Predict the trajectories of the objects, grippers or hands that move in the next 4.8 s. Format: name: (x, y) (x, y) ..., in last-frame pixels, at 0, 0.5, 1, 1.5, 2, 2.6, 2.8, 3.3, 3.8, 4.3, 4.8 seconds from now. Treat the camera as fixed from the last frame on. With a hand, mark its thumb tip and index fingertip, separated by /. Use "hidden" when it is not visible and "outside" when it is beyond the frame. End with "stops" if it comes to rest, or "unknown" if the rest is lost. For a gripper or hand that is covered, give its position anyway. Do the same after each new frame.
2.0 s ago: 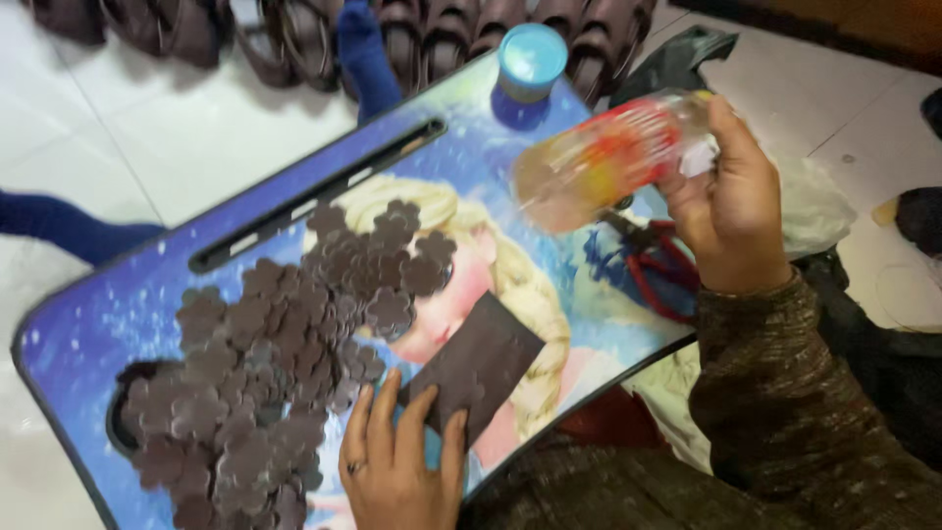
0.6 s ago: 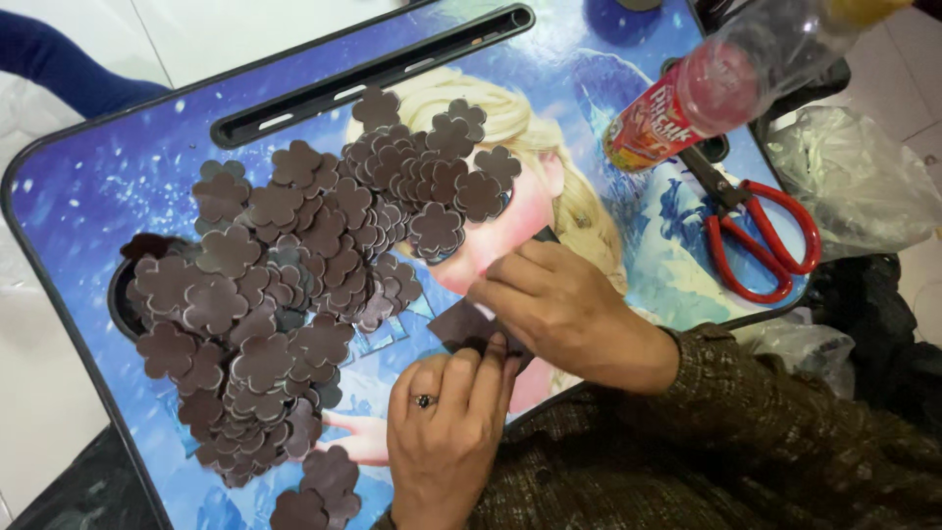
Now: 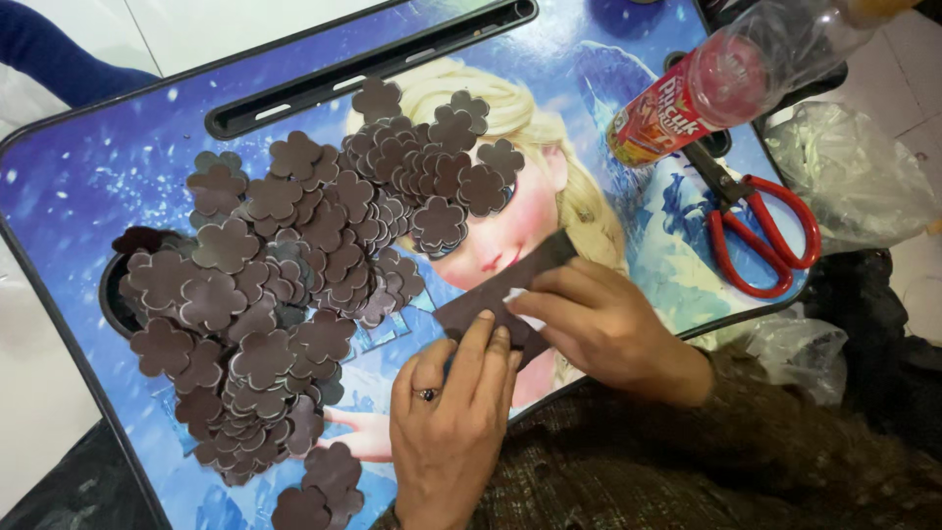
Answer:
small white cloth: (523, 306) (536, 330) (548, 310) (522, 329) (580, 281) (574, 276) (514, 318) (553, 322) (567, 341) (577, 332) outside
brown leather flower cutout: (500, 319) (504, 316) (508, 314) (502, 311) (503, 314) (520, 323) (502, 321) (524, 318) (526, 319) (525, 314) (476, 326)
left hand: (510, 358)/(494, 328) (504, 355)/(493, 328) (501, 357)/(495, 330) (505, 353)/(494, 326) (512, 331)/(500, 320) (510, 343)/(498, 319) (519, 340)/(504, 325) (522, 340)/(504, 323) (521, 341)/(503, 324) (523, 344)/(504, 311) (473, 333)/(459, 330)
right hand: (542, 330)/(518, 301) (551, 346)/(529, 321) (564, 326)/(540, 299) (534, 334)/(518, 312) (581, 288)/(568, 267) (567, 286)/(560, 259) (526, 323)/(510, 298) (567, 333)/(543, 301) (578, 351)/(558, 327) (591, 337)/(567, 314) outside

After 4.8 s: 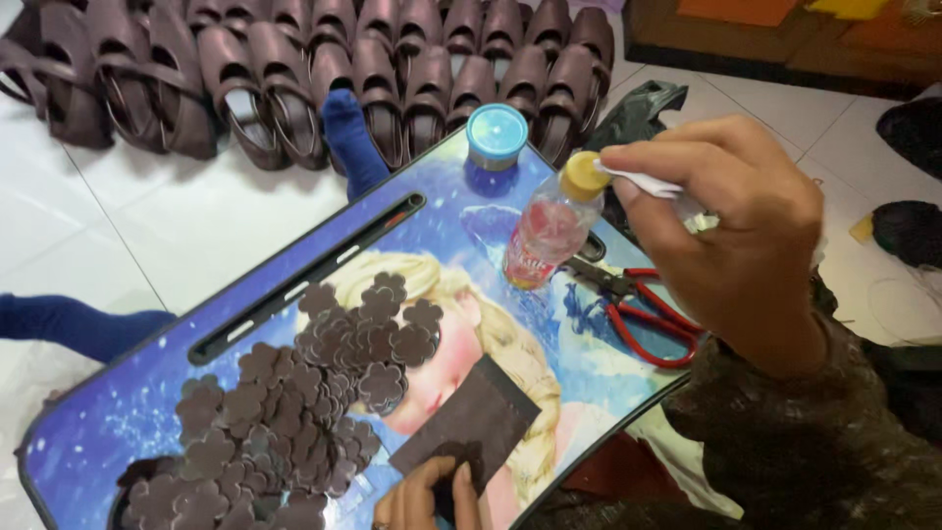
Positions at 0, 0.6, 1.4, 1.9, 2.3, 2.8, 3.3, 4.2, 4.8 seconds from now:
plastic bottle with red label and yellow cap: (553, 225) (556, 232) (550, 213) (518, 216) stops
small white cloth: (645, 181) (622, 198) (659, 174) (544, 330) (472, 428) (488, 434) (500, 454) (468, 467) (529, 459)
left hand: (461, 464)/(447, 465) (458, 488)/(431, 475) (453, 482)/(436, 462) (472, 473)/(451, 444) (473, 472)/(451, 442) (468, 476)/(453, 442) (458, 487)/(451, 441) (446, 481)/(444, 437) (469, 466)/(458, 445)
right hand: (634, 177)/(623, 160) (582, 199)/(613, 168) (622, 197)/(621, 169) (548, 366)/(522, 350) (504, 453)/(468, 422) (515, 454)/(482, 427) (521, 471)/(493, 453) (499, 496)/(463, 467) (533, 464)/(513, 448)

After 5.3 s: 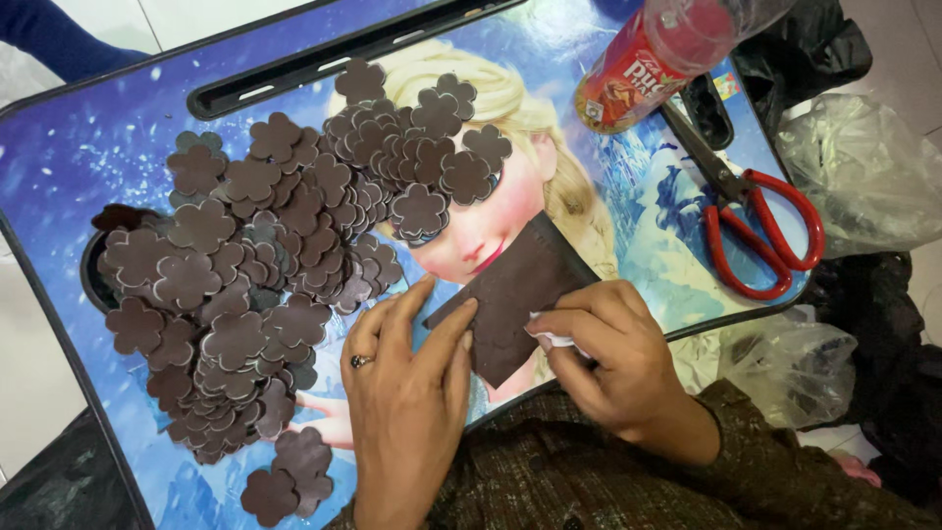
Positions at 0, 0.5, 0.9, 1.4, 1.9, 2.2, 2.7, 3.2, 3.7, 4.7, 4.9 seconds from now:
plastic bottle with red label and yellow cap: (686, 31) (686, 31) (686, 31) (686, 31) (686, 31) (686, 31) (686, 31) (686, 31) (686, 31) (723, 23) (756, 74)
small white cloth: (553, 337) (551, 315) (502, 337) (500, 332) (581, 324) (579, 326) (598, 309) outside outside outside (836, 106)
brown leather flower cutout: (496, 327) (494, 321) (496, 315) (493, 310) (499, 309) (477, 326) hidden hidden hidden hidden hidden
left hand: (462, 343)/(464, 307) (466, 339)/(462, 315) (482, 308)/(459, 265) (486, 313)/(475, 300) (503, 338)/(476, 297) (500, 351)/(477, 337) (302, 460)/(285, 447) (368, 297)/(362, 276) (435, 219)/(407, 184) (428, 233)/(401, 212) (392, 227)/(382, 215)
right hand: (550, 339)/(541, 322) (546, 318)/(536, 291) (527, 383)/(498, 340) (525, 369)/(501, 336) (575, 331)/(563, 314) (571, 331)/(561, 312) (588, 316)/(575, 298) (916, 0)/outside outside outside (919, 9)/(867, 14)

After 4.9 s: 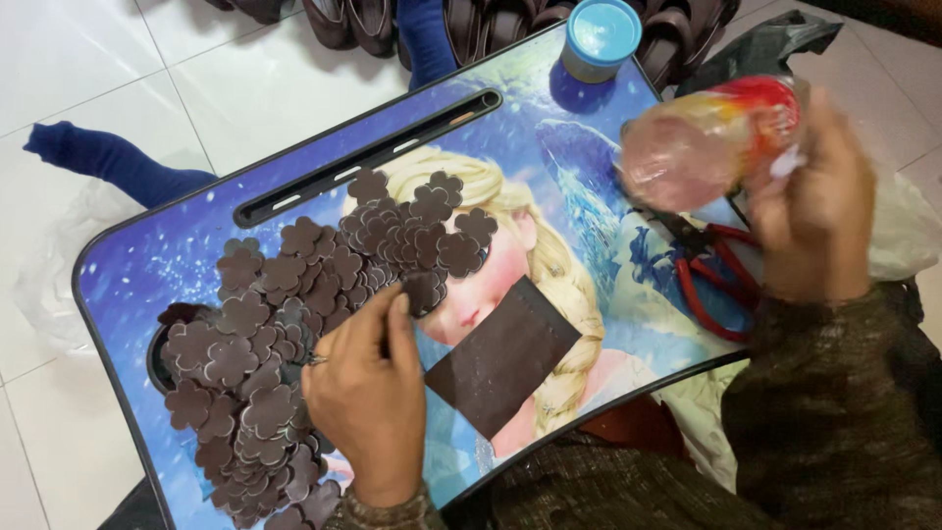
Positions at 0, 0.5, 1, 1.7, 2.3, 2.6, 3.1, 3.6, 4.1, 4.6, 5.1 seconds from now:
plastic bottle with red label and yellow cap: (714, 140) (707, 130) (622, 131) (628, 140) stops
small white cloth: (787, 162) (900, 95) (725, 218) (531, 354) (519, 352) (495, 363) (539, 389) (540, 367) (513, 365) (507, 372) (518, 376)
brown leather flower cutout: (421, 293) (500, 370) (484, 395) (502, 378) (501, 370) (500, 367) (503, 373) (498, 368) (498, 371) (499, 368) (500, 357)
left hand: (402, 304)/(393, 294) (498, 403)/(500, 364) (430, 495)/(412, 444) (528, 421)/(499, 383) (532, 412)/(498, 380) (531, 410)/(499, 380) (523, 409)/(497, 379) (521, 409)/(496, 377) (490, 382)/(483, 361) (490, 382)/(482, 361) (486, 396)/(494, 340)
right hand: (836, 80)/(794, 87) (836, 110)/(819, 87) (710, 119)/(716, 77) (551, 360)/(530, 337) (558, 388)/(517, 351) (526, 379)/(494, 355) (558, 400)/(532, 378) (556, 377)/(530, 354) (537, 387)/(510, 355) (529, 404)/(504, 377) (539, 394)/(512, 367)

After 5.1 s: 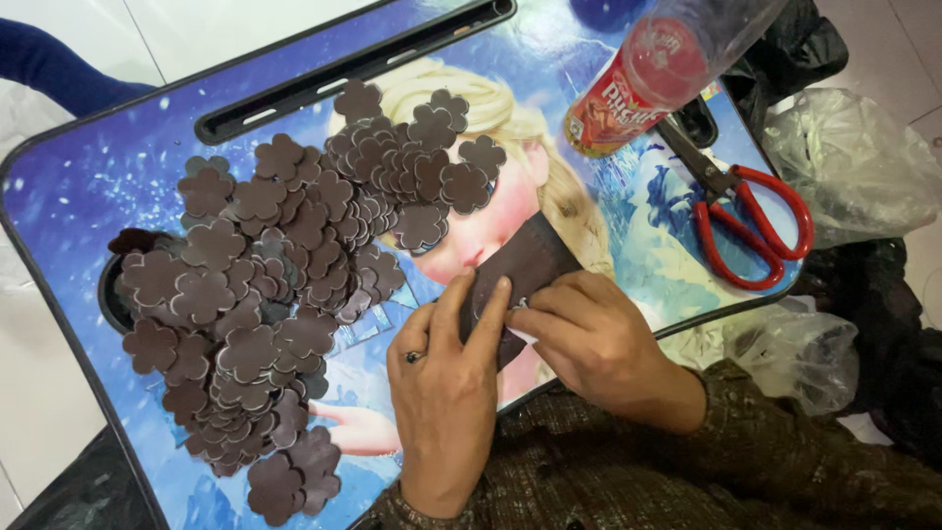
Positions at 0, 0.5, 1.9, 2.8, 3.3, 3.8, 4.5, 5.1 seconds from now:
plastic bottle with red label and yellow cap: (662, 62) (662, 62) (681, 149) (654, 52) stops
small white cloth: (520, 321) (635, 249) (760, 146) (931, 13) (517, 307) (547, 321) (548, 349) (550, 334)
left hand: (485, 341)/(497, 282) (489, 320)/(482, 291) (484, 350)/(477, 317) (510, 340)/(495, 312) (510, 342)/(494, 318) (516, 337)/(495, 315) (495, 346)/(494, 314) (493, 344)/(487, 309)
right hand: (540, 340)/(515, 312) (631, 260)/(622, 229) (790, 76)/(738, 89) (709, 195)/(707, 147) (540, 335)/(509, 292) (561, 362)/(541, 313) (570, 375)/(540, 341) (568, 351)/(542, 317)

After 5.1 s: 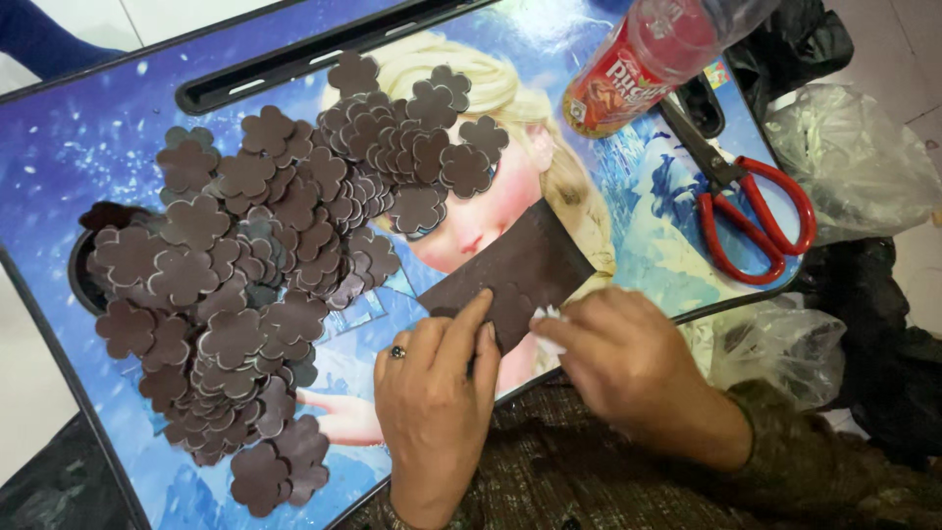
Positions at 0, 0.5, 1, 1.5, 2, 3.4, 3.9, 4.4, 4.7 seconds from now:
small white cloth: (546, 327) (545, 282) (540, 255) (595, 290) (591, 291) (559, 294) (574, 301) (588, 308) (596, 312)
brown leather flower cutout: (506, 305) (502, 306) (503, 304) (490, 294) (494, 293) (514, 302) (506, 300) (510, 290) (512, 291)
left hand: (488, 336)/(482, 300) (485, 330)/(467, 284) (484, 330)/(473, 291) (504, 327)/(472, 277) (505, 322)/(488, 295) (510, 326)/(496, 302) (509, 323)/(491, 305) (512, 330)/(504, 278) (514, 319)/(506, 293)
right hand: (563, 345)/(539, 310) (570, 318)/(534, 268) (556, 284)/(522, 246) (603, 308)/(572, 269) (593, 296)/(575, 269) (569, 346)/(537, 286) (556, 349)/(529, 295) (558, 338)/(531, 301) (599, 314)/(577, 305)

